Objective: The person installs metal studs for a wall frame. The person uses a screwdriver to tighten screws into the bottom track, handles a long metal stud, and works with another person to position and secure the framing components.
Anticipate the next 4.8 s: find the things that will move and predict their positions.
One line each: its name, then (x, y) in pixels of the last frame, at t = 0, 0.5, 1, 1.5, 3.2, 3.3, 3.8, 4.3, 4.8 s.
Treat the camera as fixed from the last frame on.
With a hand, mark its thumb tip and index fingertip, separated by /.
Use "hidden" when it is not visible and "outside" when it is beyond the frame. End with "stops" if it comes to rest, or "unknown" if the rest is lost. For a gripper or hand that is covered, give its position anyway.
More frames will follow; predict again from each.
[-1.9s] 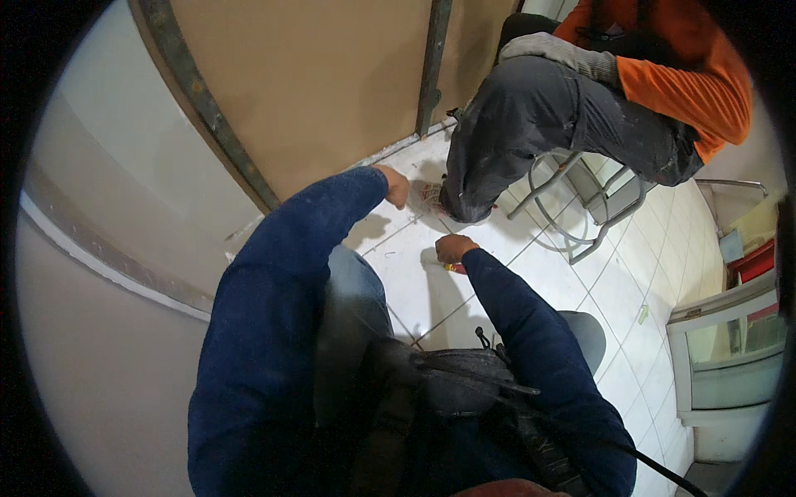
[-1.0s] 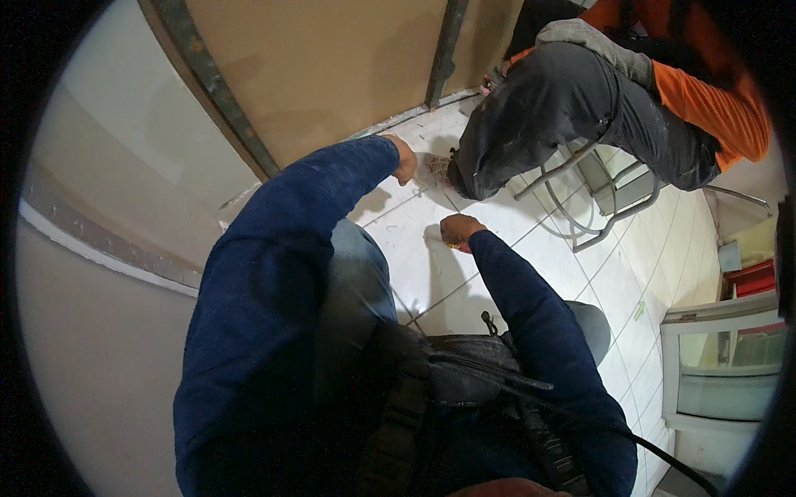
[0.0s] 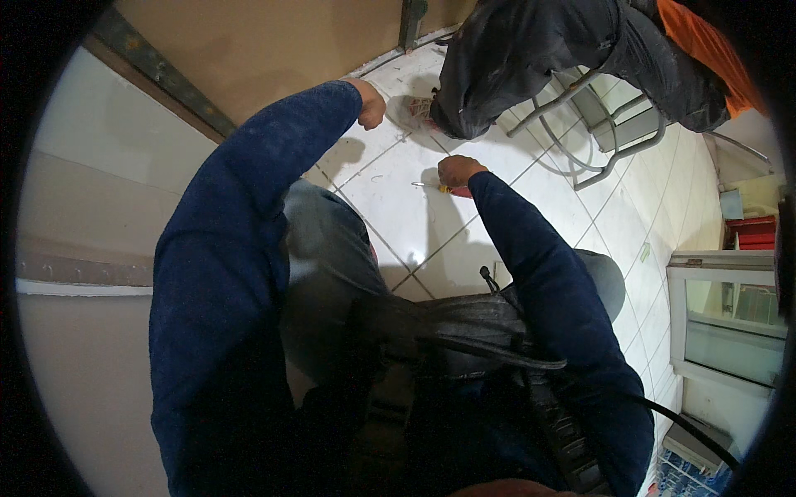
red and yellow screwdriver: (454, 190) (454, 190) (454, 190) (454, 190) (454, 190) (446, 183) (424, 166) (396, 62) (368, 71)
steel screwdriver bit: (424, 185) (424, 185) (424, 185) (424, 185) (424, 185) (419, 182) (403, 160) (378, 44) outside
left hand: (356, 125)/(356, 125) (346, 127)/(347, 129) (363, 126)/(358, 128) (361, 136)/(362, 128) (363, 130)/(361, 125) (363, 131)/(361, 125) (372, 133)/(362, 131) (381, 40)/(389, 52) (329, 9)/(338, 13)
right hand: (442, 180)/(446, 180) (440, 179)/(445, 176) (441, 182)/(446, 181) (437, 185)/(440, 183) (451, 191)/(455, 181) (450, 191)/(454, 182) (424, 182)/(430, 175) (375, 85)/(382, 87) (353, 95)/(364, 104)

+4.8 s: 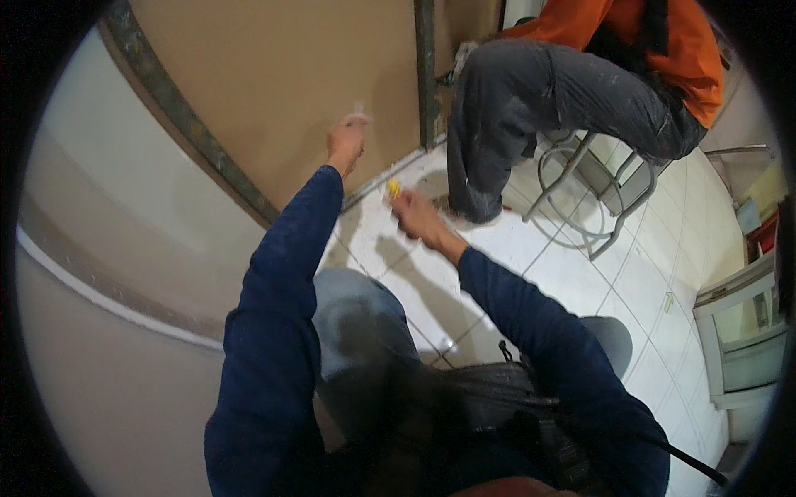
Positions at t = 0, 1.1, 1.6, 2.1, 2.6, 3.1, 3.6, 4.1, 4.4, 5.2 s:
red and yellow screwdriver: (394, 190) (382, 156) (375, 152) (377, 129) (371, 76) (383, 65) (390, 61) (394, 61) (399, 67) (387, 142)
steel screwdriver bit: (359, 111) (355, 142) (362, 142) (396, 116) (397, 72) (408, 67) (408, 66) (409, 67) (410, 68) hidden
left hand: (362, 121)/(370, 123) (343, 128)/(343, 134) (356, 123)/(366, 137) (349, 235)/(350, 228) (360, 250)/(358, 232) (362, 257)/(359, 237) stops
right hand: (387, 200)/(397, 207) (381, 170)/(385, 159) (369, 167)/(374, 177) (381, 130)/(377, 138) (393, 86)/(382, 93) (406, 78)/(393, 85) (419, 80)/(408, 87) (417, 69)/(410, 72) (430, 79)/(423, 86) (391, 164)/(392, 170)

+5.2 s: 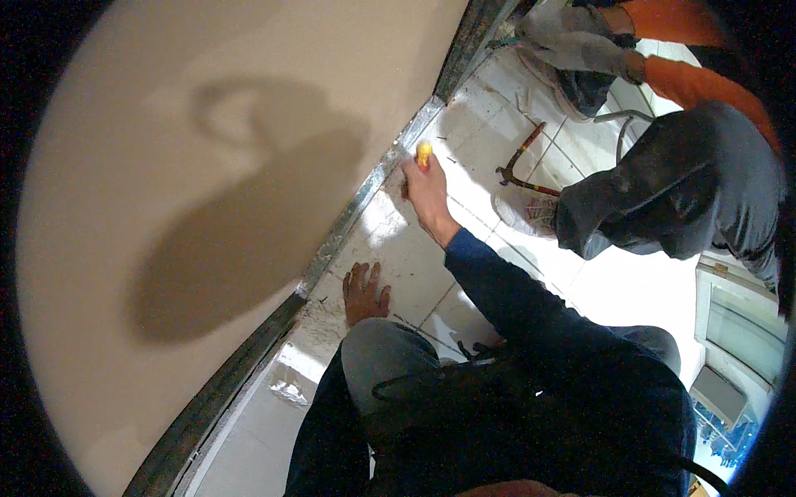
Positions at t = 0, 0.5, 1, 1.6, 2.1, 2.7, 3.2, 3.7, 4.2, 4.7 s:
red and yellow screwdriver: (423, 157) (421, 134) (407, 182) (454, 260) (389, 274) (429, 374) (467, 406) (491, 436) (484, 446) (412, 257)
steel screwdriver bit: hidden hidden hidden (445, 294) (438, 315) (397, 426) (459, 473) (443, 419) (488, 377) (415, 185)
left hand: (387, 287)/(377, 264) (389, 286)/(379, 263) (388, 285)/(380, 263) (383, 275)/(375, 255) (379, 297)/(380, 289) (367, 441)/(358, 378) outside/(449, 462) (463, 475)/(451, 421) (463, 397)/(460, 330) (351, 315)/(342, 300)
right hand: (409, 151)/(410, 158) (422, 143)/(419, 120) (415, 189)/(415, 177) (444, 279)/(451, 279) (387, 310)/(395, 294) (415, 397)/(402, 379) (439, 418)/(435, 384) (476, 428)/(486, 393) (497, 432)/(449, 425) (419, 234)/(395, 240)

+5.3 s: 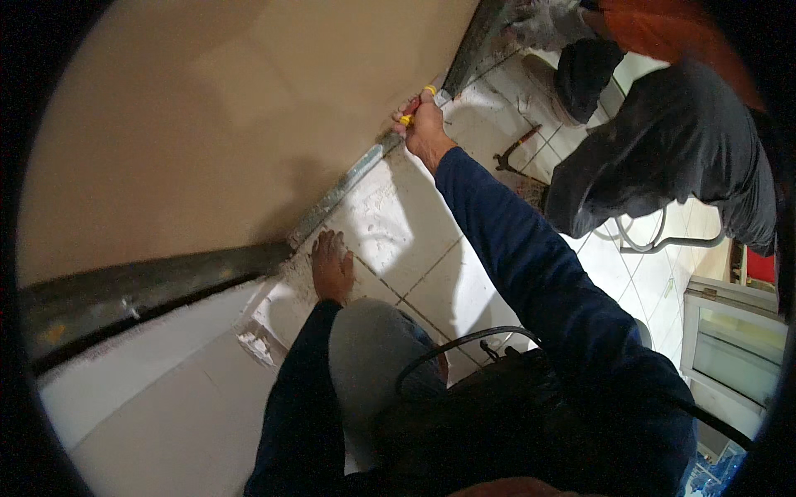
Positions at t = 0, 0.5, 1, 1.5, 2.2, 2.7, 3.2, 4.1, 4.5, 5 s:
red and yellow screwdriver: (417, 104) (453, 72) (490, 127) (457, 247) stops
long grey metal stud: (474, 45) (474, 45) (474, 45) (490, 29) (599, 50) hidden hidden hidden hidden hidden
left hand: (348, 254)/(339, 235) (357, 254)/(348, 233) (350, 257)/(340, 235) (347, 263)/(337, 240) (350, 251)/(342, 231) (356, 231)/(341, 216) (602, 109)/(587, 90) (722, 189)/(675, 100) (570, 51)/outside (105, 178)/(60, 176)
right hand: (426, 89)/(412, 101) (454, 67)/(439, 76) (479, 137)/(485, 141) (468, 45)/(484, 39) (526, 108)/(528, 108) (522, 169)/(533, 156) (551, 192)/(560, 177) (517, 222)/(525, 198) (518, 213)/(519, 173) (594, 183)/(592, 169)

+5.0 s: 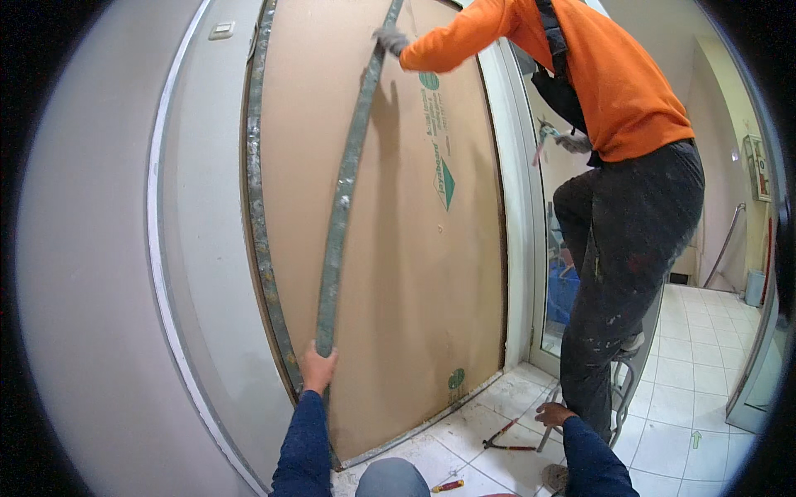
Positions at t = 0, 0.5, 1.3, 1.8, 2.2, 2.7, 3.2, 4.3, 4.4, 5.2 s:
long grey metal stud: (345, 199) (400, 210) (341, 199) (369, 211) (387, 218) (426, 234) (454, 237) (434, 227) (433, 227) (441, 220)
left hand: (338, 350)/(323, 341) (410, 353)/(391, 343) (338, 347)/(321, 338) (374, 348)/(359, 338) (397, 350)/(381, 340) (448, 358)/(442, 351) (483, 361)/(476, 354) (462, 331)/(460, 338) (459, 330)/(458, 337) (441, 330)/(458, 331)
right hand: (536, 419)/(538, 414) (522, 424)/(522, 419) (539, 433)/(543, 434) (546, 436)/(546, 435) (536, 429)/(538, 424) (461, 412)/(467, 382) (458, 405)/(461, 402) (436, 400)/(456, 385) (434, 398)/(458, 382) (438, 421)/(436, 412)

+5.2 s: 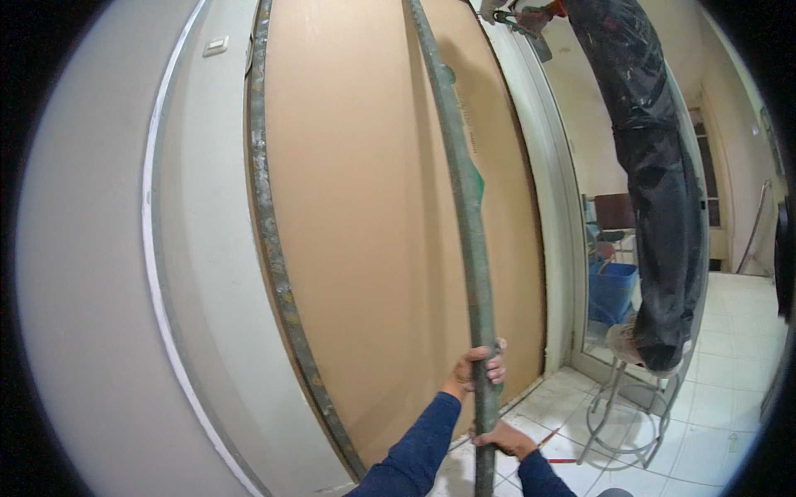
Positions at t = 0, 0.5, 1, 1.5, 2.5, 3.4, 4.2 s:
long grey metal stud: (471, 224) (620, 198) (546, 259) (570, 337) hidden hidden hidden
left hand: (477, 348)/(496, 347) (670, 301)/(665, 309) (579, 379)/(555, 377) (592, 370)/(588, 365) (651, 488)/(660, 459) unknown
right hand: (474, 443)/(471, 431) (656, 385)/(676, 368) (541, 437)/(555, 424) (551, 433)/(570, 423) unknown

